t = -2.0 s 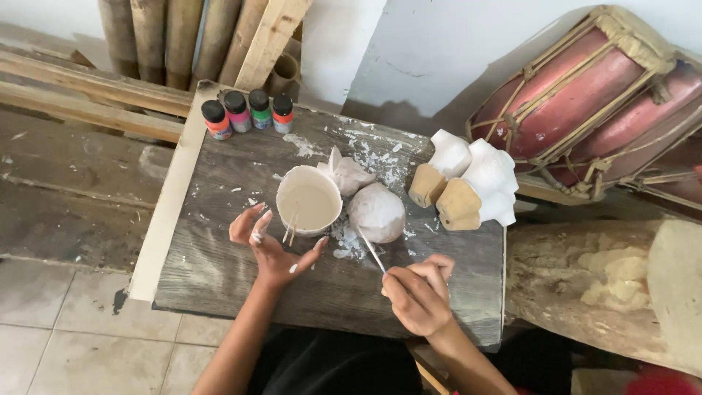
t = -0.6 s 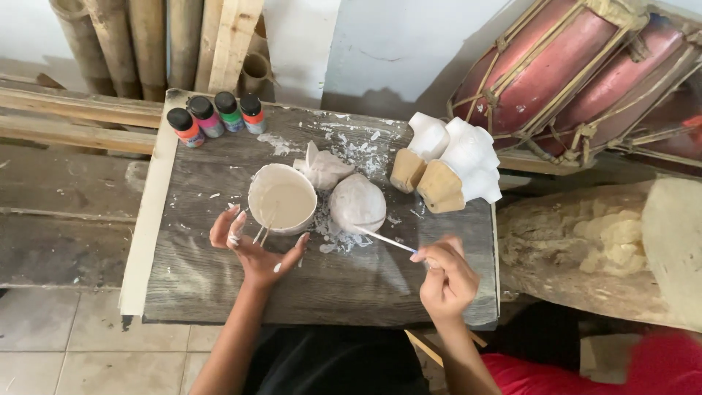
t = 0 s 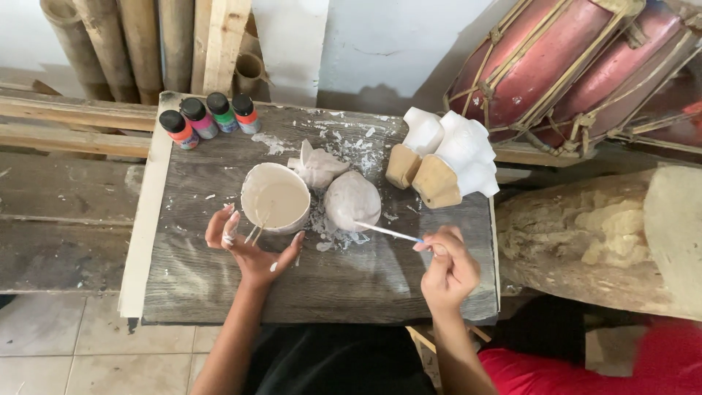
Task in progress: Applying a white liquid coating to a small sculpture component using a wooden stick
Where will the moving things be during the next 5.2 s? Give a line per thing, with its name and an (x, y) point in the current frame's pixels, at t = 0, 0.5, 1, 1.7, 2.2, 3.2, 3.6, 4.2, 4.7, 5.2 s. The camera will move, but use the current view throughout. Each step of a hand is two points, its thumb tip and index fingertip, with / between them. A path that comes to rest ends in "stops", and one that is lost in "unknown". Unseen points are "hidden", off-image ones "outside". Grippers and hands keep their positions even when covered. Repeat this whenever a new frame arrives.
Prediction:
thin blue-handled brush stick: (392, 233) (407, 227) (387, 224) (296, 215) (302, 206) (314, 197) (318, 193) (370, 190) (412, 215) (409, 227)
white plastic cup of coating: (276, 199) (276, 199) (275, 201) (294, 211) (291, 210) (290, 210) (286, 203) (275, 196) stops
left hand: (302, 235)/(238, 219) (305, 233)/(237, 217) (305, 227)/(237, 205) (316, 233)/(252, 216) (317, 237)/(250, 216) (317, 235)/(251, 216) (312, 230)/(245, 211) (302, 224)/(243, 202) (302, 234)/(238, 216) (302, 235)/(240, 216)
right hand: (440, 239)/(422, 240) (464, 235)/(444, 236) (445, 228)/(431, 229) (309, 220)/(302, 215) (310, 208)/(308, 203) (310, 201)/(308, 201) (353, 173)/(348, 177) (425, 170)/(417, 173) (464, 211)/(458, 210) (459, 227)/(452, 225)

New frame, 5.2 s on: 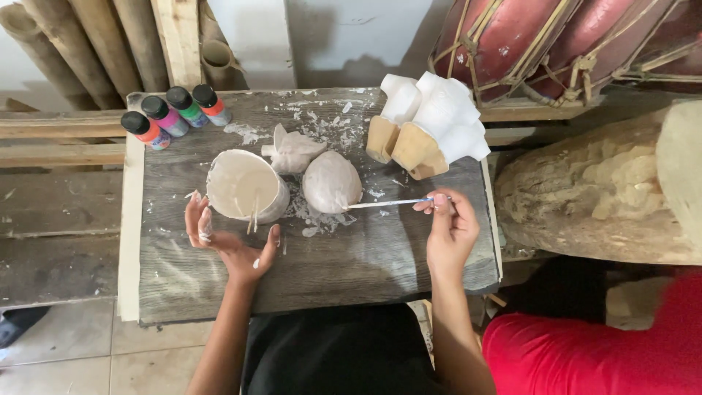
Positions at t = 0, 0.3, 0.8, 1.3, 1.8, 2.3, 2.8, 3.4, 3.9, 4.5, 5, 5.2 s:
thin blue-handled brush stick: (389, 203) (388, 211) (377, 223) (369, 225) (369, 223) (370, 221) (363, 217) (364, 210) (353, 215) (360, 187) (362, 202) (362, 198)
right hand: (441, 196)/(434, 195) (441, 210)/(433, 209) (412, 228)/(404, 230) (401, 230)/(390, 232) (403, 232)/(391, 234) (405, 226)/(390, 232) (394, 214)/(379, 227) (402, 210)/(386, 218) (382, 201)/(368, 217) (398, 183)/(384, 192) (398, 204)/(383, 214) (395, 204)/(384, 209)

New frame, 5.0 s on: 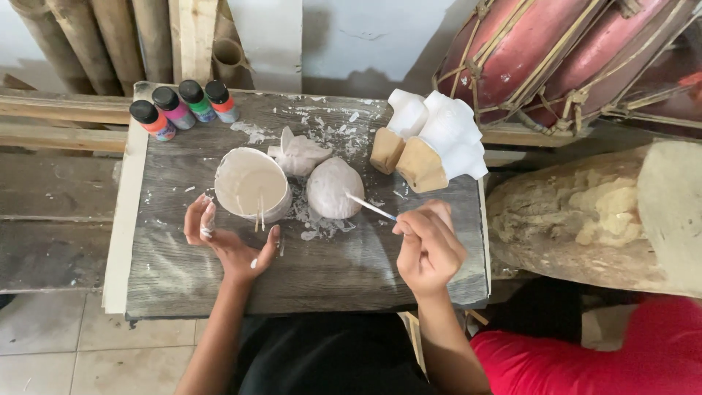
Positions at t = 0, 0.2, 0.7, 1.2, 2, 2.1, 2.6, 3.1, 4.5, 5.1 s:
thin blue-handled brush stick: (374, 208) (374, 205) (373, 218) (369, 205) (335, 231) (320, 219) (265, 191) (294, 204) (414, 205) (409, 219)
white plastic cup of coating: (252, 185) (252, 185) (252, 185) (252, 185) (252, 185) (252, 185) (270, 193) (274, 202) stops
left hand: (280, 226)/(211, 208) (282, 227)/(215, 207) (280, 224)/(213, 206) (279, 223)/(215, 206) (274, 222)/(188, 216) (286, 219)/(201, 211) (292, 213)/(226, 191) (296, 224)/(226, 212) (293, 228)/(226, 201) (287, 239)/(193, 217)
right hand: (409, 213)/(393, 222) (406, 213)/(394, 217) (408, 215)/(394, 224) (406, 213)/(390, 218) (388, 256)/(379, 247) (378, 245)/(369, 237) (286, 193)/(273, 190) (299, 203)/(299, 203) (457, 210)/(453, 206) (448, 226)/(440, 222)

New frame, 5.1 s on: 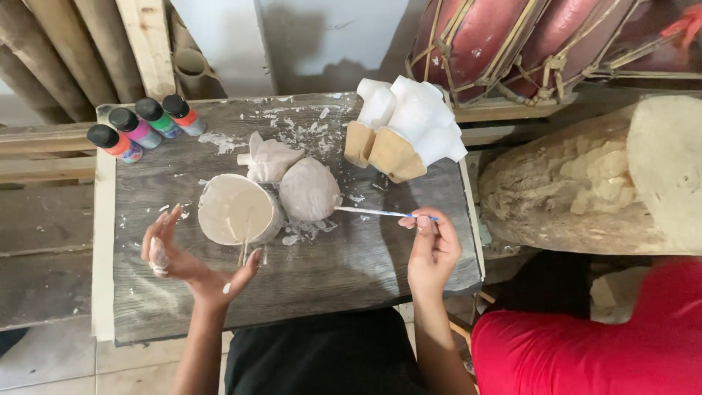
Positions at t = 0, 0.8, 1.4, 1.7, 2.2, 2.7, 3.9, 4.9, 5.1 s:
thin blue-handled brush stick: (385, 213) (374, 213) (356, 217) (356, 218) (351, 212) (361, 201) (370, 197) (365, 207) (359, 201)
left hand: (260, 249)/(149, 241) (273, 247)/(182, 234) (274, 248)/(185, 234) (274, 248)/(185, 234) (274, 250)/(183, 234) (272, 249)/(182, 233) (273, 251)/(186, 235) (273, 249)/(186, 233) (273, 248)/(182, 230)
right hand: (425, 216)/(416, 213) (413, 213)/(402, 216) (385, 213)/(374, 218) (386, 212)/(374, 217) (379, 205)/(367, 212) (398, 198)/(381, 201) (401, 204)/(386, 206) (392, 206)/(379, 212) (384, 202)/(370, 207)

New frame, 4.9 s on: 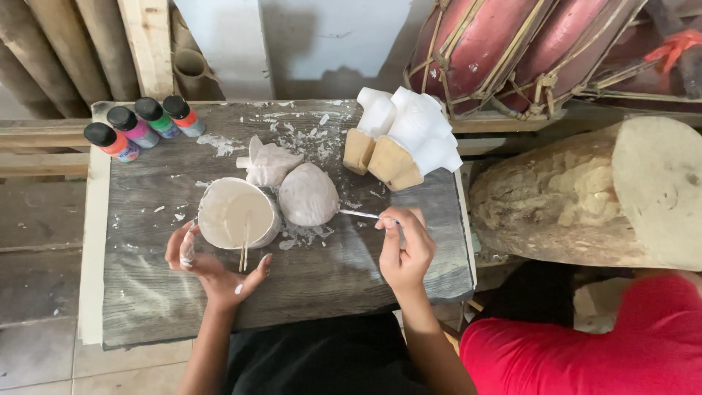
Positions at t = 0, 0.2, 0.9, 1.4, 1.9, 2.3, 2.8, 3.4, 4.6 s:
thin blue-handled brush stick: (365, 215) (359, 208) (265, 226) (291, 217) (312, 210) (384, 201) (376, 212) (374, 219) (368, 205)
white plastic cup of coating: (238, 215) (238, 215) (250, 230) (252, 236) (253, 228) (237, 215) stops
left hand: (270, 254)/(185, 236) (270, 252)/(180, 233) (281, 245)/(198, 223) (279, 247)/(203, 237) (280, 246)/(224, 209) (266, 241)/(185, 231) (271, 239)/(197, 225) (270, 239)/(197, 228) (267, 244)/(194, 234)
right hand: (392, 215)/(379, 220) (384, 211)/(370, 214) (282, 230)/(275, 233) (274, 236)/(265, 243) (356, 192)/(344, 194) (431, 201)/(422, 199) (411, 225)/(399, 222) (409, 231)/(395, 229) (403, 220)/(389, 217)

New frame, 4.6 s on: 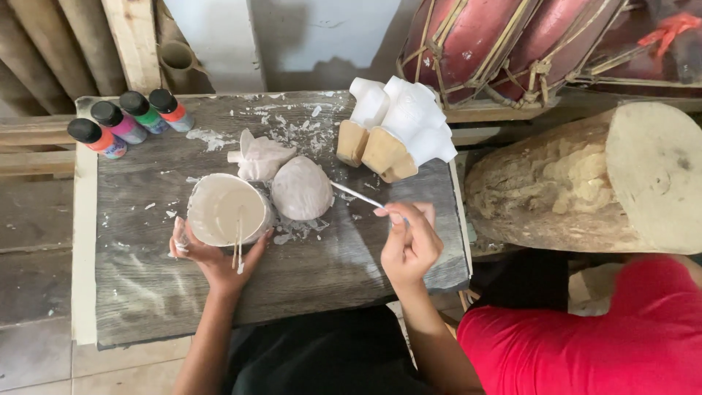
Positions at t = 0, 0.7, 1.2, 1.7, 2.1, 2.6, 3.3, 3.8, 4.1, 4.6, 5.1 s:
thin blue-handled brush stick: (361, 196) (359, 202) (359, 199) (350, 228) (355, 222) (355, 217) (341, 218) (355, 206) (353, 211) (354, 200) (347, 215)
right hand: (397, 211)/(383, 208) (390, 214)/(377, 213) (391, 212)/(378, 211) (388, 242)/(372, 241) (394, 239)/(379, 238) (395, 233)/(381, 233) (372, 220)/(357, 223) (387, 216)/(373, 218) (386, 219)/(372, 219) (387, 208)/(373, 207) (382, 230)/(367, 229)

